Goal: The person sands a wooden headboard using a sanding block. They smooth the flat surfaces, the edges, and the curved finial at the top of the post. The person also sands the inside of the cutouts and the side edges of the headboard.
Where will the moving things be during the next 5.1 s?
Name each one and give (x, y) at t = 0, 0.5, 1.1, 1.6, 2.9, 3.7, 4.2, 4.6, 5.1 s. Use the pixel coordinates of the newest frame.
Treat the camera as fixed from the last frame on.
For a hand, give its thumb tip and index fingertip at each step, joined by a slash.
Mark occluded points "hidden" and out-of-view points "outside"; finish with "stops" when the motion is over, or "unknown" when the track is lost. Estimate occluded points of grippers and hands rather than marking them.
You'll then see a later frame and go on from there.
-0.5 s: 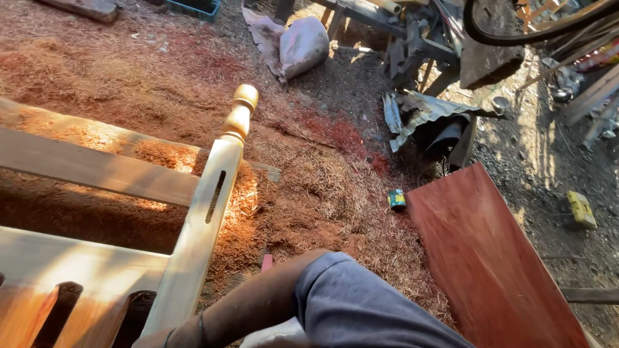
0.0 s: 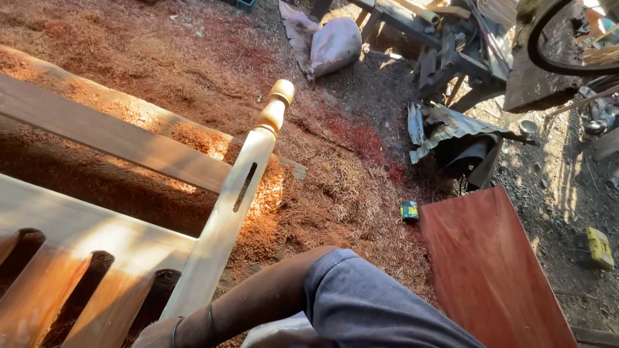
right hand: outside (179, 320)/(164, 316) (171, 346)/outside outside (156, 339)/outside (155, 335)/outside outside outside outside

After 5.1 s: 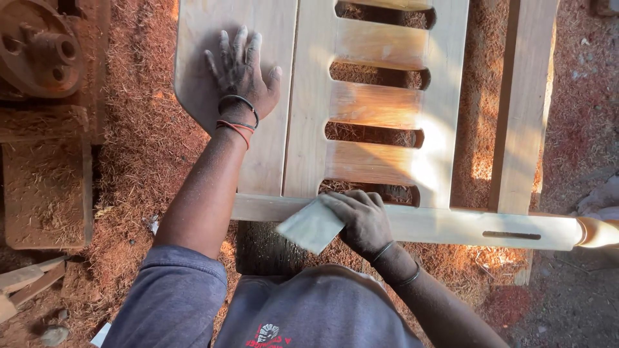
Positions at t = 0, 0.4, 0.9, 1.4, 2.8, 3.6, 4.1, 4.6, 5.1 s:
gray-green sandpaper sheet: (312, 225) (313, 223) (316, 242) (342, 252) (285, 214) (306, 211) (297, 192) (298, 192) (300, 178)
right hand: (335, 223)/(322, 198) (340, 220)/(324, 197) (348, 226)/(327, 201) (361, 230)/(343, 209) (320, 215)/(315, 181) (338, 217)/(327, 190) (325, 202)/(325, 173) (327, 206)/(328, 177) (326, 198)/(326, 171)

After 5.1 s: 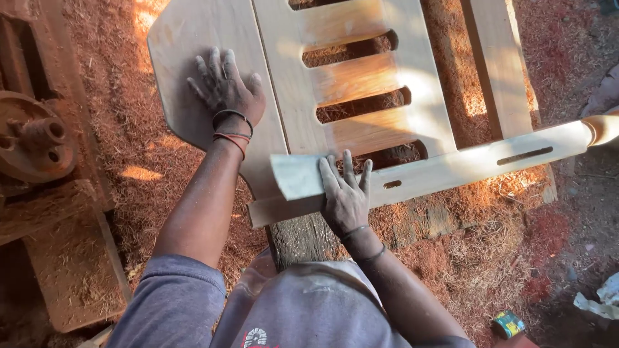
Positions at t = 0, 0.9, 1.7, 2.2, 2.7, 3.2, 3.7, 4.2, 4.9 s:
gray-green sandpaper sheet: (301, 176) (323, 159) (330, 157) (330, 154) (311, 187) (301, 183) (315, 181) (327, 172) (327, 213)
right hand: (329, 188)/(323, 163) (333, 186)/(327, 168) (336, 178)/(329, 168) (338, 180)/(329, 168) (336, 196)/(329, 176) (334, 199)/(327, 176) (338, 193)/(331, 175) (347, 182)/(338, 181) (353, 203)/(332, 195)

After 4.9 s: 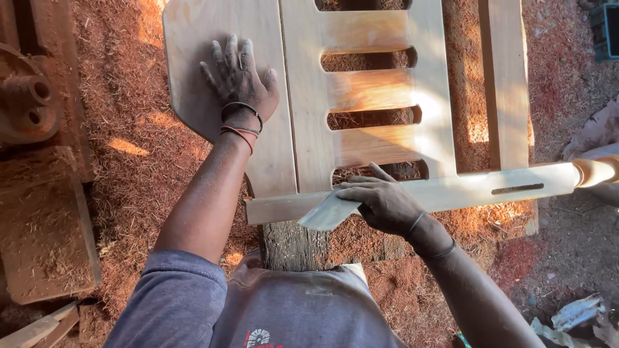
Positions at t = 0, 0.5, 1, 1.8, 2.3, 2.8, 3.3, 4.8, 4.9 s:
gray-green sandpaper sheet: (330, 211) (329, 211) (428, 194) (438, 188) (489, 184) (415, 191) (480, 190) (459, 180) (388, 171)
left hand: (268, 72)/(241, 38) (268, 71)/(241, 37) (270, 67)/(245, 33) (271, 67)/(248, 35) (275, 65)/(256, 30) (290, 61)/(269, 24) (297, 57)/(276, 20) (293, 27)/outside (302, 26)/outside
right hand: (357, 204)/(337, 194) (331, 236)/(344, 190) (398, 221)/(433, 174) (427, 185)/(443, 162) (476, 183)/(486, 160) (403, 205)/(407, 177) (464, 193)/(467, 174) (408, 180)/(425, 156) (343, 186)/(351, 155)

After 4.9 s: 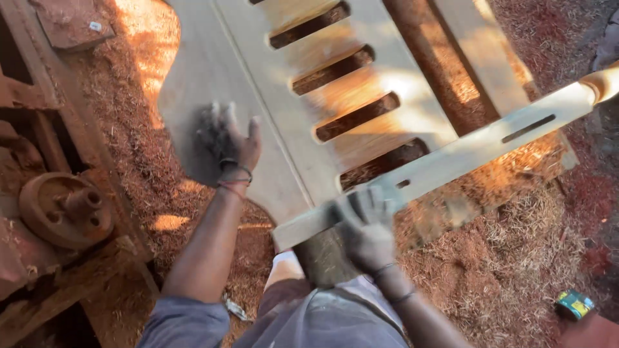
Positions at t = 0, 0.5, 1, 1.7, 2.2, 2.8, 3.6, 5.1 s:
gray-green sandpaper sheet: (377, 200) (376, 208) (392, 207) (336, 223) (450, 187) (483, 191) (421, 199) (421, 201)
left hand: (257, 118)/(229, 103) (223, 218)/(204, 196) (264, 249)/(260, 225) (286, 251)/(290, 239) (283, 239)/(289, 235) (281, 237)/(271, 234) (281, 240)/(261, 228) (273, 236)/(254, 223)
right hand: (345, 228)/(339, 200) (340, 227)/(340, 211) (349, 227)/(347, 218) (317, 251)/(311, 226) (421, 185)/(451, 176) (469, 193)/(466, 191) (424, 203)/(426, 208) (421, 205)/(451, 200)

